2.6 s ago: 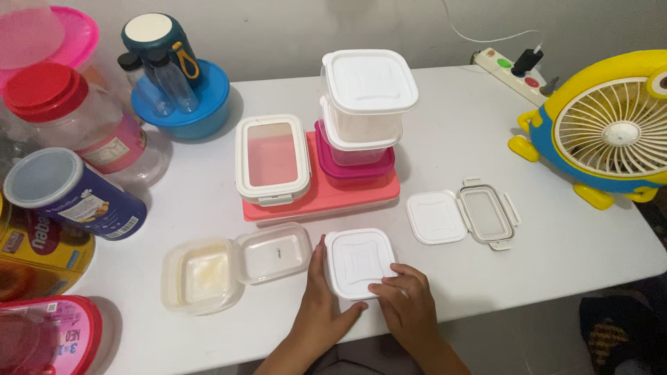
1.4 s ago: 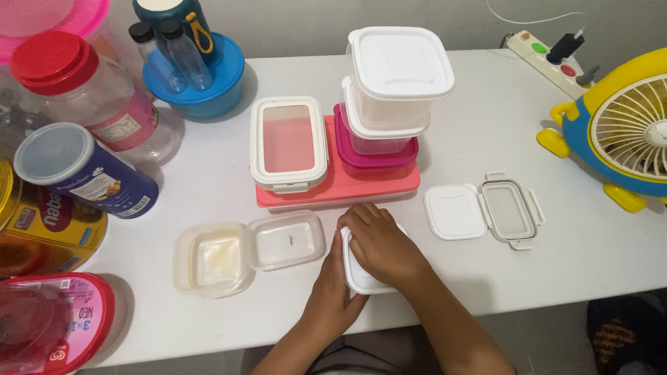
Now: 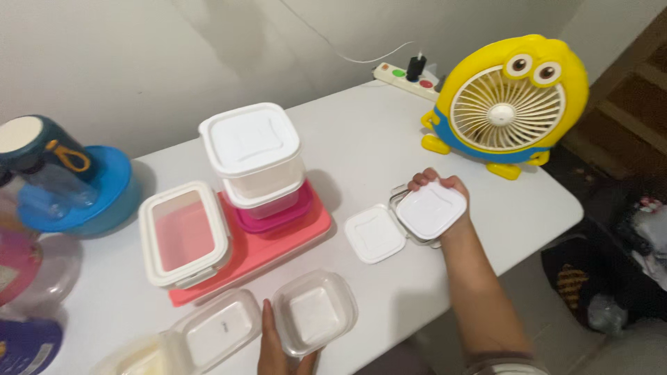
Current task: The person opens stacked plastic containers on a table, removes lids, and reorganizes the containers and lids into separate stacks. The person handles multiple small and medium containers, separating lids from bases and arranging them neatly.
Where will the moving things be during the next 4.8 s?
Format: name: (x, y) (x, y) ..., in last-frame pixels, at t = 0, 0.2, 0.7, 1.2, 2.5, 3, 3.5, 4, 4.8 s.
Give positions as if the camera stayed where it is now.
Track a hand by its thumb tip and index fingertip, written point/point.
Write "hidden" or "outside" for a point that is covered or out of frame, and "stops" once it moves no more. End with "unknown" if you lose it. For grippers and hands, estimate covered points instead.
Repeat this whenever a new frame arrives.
white square lid: (429, 209) (434, 209) (405, 209) (372, 230) (345, 241) stops
clear square container base: (314, 311) (310, 314) (313, 313) (311, 313) (232, 345) outside outside outside outside
yellow-stained clear square container: (141, 359) (141, 359) (141, 359) (141, 359) (141, 359) (141, 359) outside (120, 329) (102, 335)
left hand: (317, 342)/(264, 303) (310, 340)/(262, 305) (312, 338)/(262, 301) (312, 343)/(261, 303) outside/(195, 361) outside outside outside outside
right hand: (446, 180)/(436, 178) (447, 184)/(439, 180) (422, 193)/(417, 177) (381, 209)/(379, 201) (354, 227)/(352, 210) (356, 217)/(357, 204) outside (138, 362)/(130, 347) (219, 232)/(190, 211)

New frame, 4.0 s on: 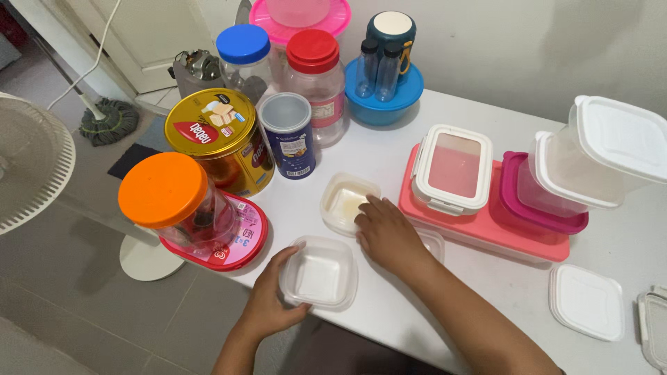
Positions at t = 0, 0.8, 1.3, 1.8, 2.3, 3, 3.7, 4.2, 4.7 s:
clear square container base: (318, 273) (323, 256) stops
white square lid: (627, 138) (627, 138) (607, 142) (661, 167) (504, 312) (483, 312) (483, 312) (488, 312) (504, 309)
clear square container base: (594, 171) (594, 171) (576, 178) (622, 188) (493, 321) (472, 324) (465, 322) (467, 321) (468, 313)
left hand: (306, 305)/(294, 247) (315, 288)/(287, 234) unknown
right hand: (360, 236)/(361, 222) (541, 211)/(555, 182) (610, 191)/(628, 169) (653, 233)/outside (513, 355)/(519, 346) (495, 352)/(513, 318) (487, 295)/(478, 271) (477, 290)/(467, 272) (507, 293)/(498, 271)

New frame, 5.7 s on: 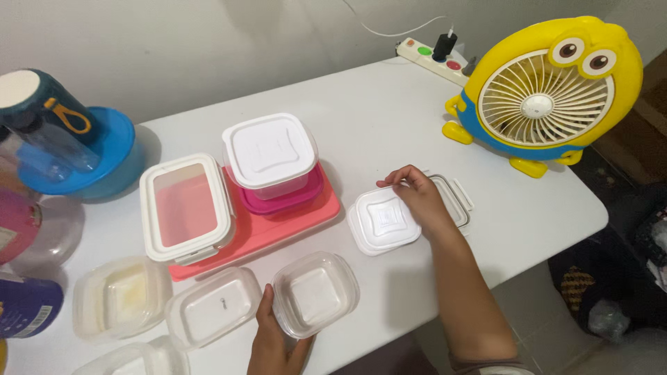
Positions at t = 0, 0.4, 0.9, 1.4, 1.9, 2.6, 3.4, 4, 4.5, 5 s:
clear square container base: (316, 294) (315, 292) (315, 292) (317, 289) (307, 312) outside outside outside stops
white square lid: (271, 149) (271, 149) (271, 149) (271, 149) (271, 149) (271, 149) (271, 149) (271, 149) (271, 149) (291, 154)
left hand: (312, 328)/(264, 285) (312, 327)/(263, 283) (312, 327)/(264, 282) (313, 328)/(267, 284) (287, 363)/(213, 332) outside outside outside outside (311, 367)/(294, 349)
right hand: (394, 187)/(396, 184) (370, 199)/(378, 189) (368, 223)/(367, 209) (363, 219)/(360, 199) (344, 280)/(332, 261) (155, 370)/(138, 349) (155, 369)/(139, 351) (160, 373)/(142, 352) (270, 213)/(262, 193) (321, 193)/(315, 185)

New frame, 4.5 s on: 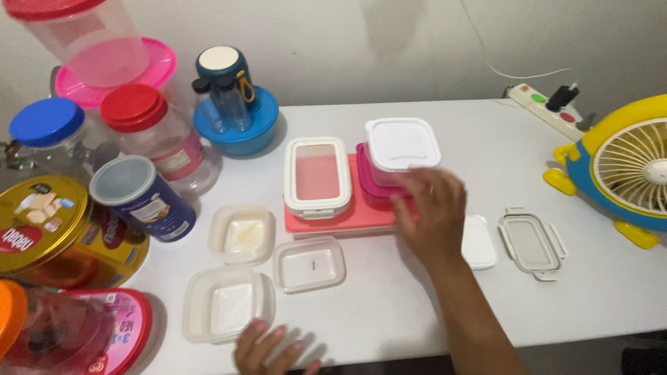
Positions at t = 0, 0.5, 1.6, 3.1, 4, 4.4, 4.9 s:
white square lid: (402, 144) (423, 156) (384, 277) (433, 262) (465, 234) (470, 236) (468, 239)
clear square container base: (396, 172) (411, 173) (380, 291) (386, 281) (382, 290) stops
left hand: (317, 357)/(297, 342) (376, 349)/(367, 326) (384, 313)/(343, 258) (382, 310)/(345, 257) (380, 316)/(343, 261) stops
right hand: (394, 198)/(397, 178) (437, 196)/(439, 186) (388, 281)/(381, 258) (431, 241)/(428, 225) (482, 219)/(483, 213) (482, 222)/(481, 215) (468, 240)/(466, 228)

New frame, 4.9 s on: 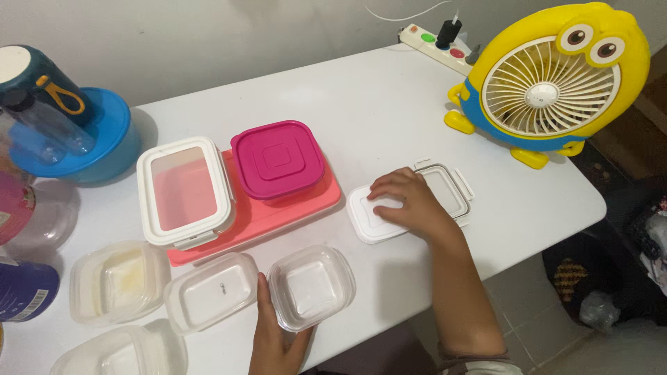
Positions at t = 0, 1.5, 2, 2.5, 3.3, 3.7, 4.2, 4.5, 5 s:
clear square container base: (312, 288) outside outside outside outside outside hidden hidden hidden
yellow-stained clear square container: (119, 281) (119, 281) (119, 281) (119, 281) (99, 281) (50, 290) outside outside outside
left hand: (312, 319)/(258, 275) outside outside outside outside outside outside outside outside
right hand: (379, 212)/(374, 200) (161, 374)/(144, 343) outside/(146, 352) outside/(149, 360) (127, 313)/(121, 300) (113, 305)/(87, 306) (134, 333)/(116, 348) (141, 328)/(110, 351) outside

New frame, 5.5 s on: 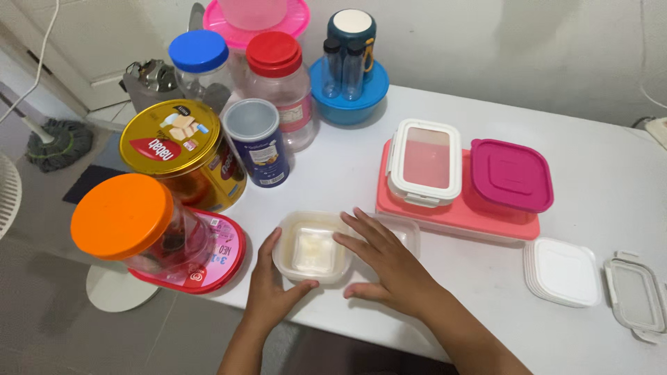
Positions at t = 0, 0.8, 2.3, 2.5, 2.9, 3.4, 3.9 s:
yellow-stained clear square container: (314, 247) (336, 154) (340, 158) stops
square container with magenta lid: (512, 176) (512, 176) (520, 201) (507, 223) (490, 302) (480, 321) (469, 320)
left hand: (318, 285)/(278, 227) (334, 182)/(305, 136) (500, 236)/(517, 222) (484, 264)/(508, 249) (470, 347)/(484, 335) (465, 343)/(473, 342) (446, 318)/(446, 286)
right hand: (345, 300)/(336, 235) (418, 313)/(424, 275) (474, 312)/(483, 303) (494, 329)/(504, 327) (558, 350)/(581, 345) (458, 275)/(453, 261) (448, 272)/(448, 265)

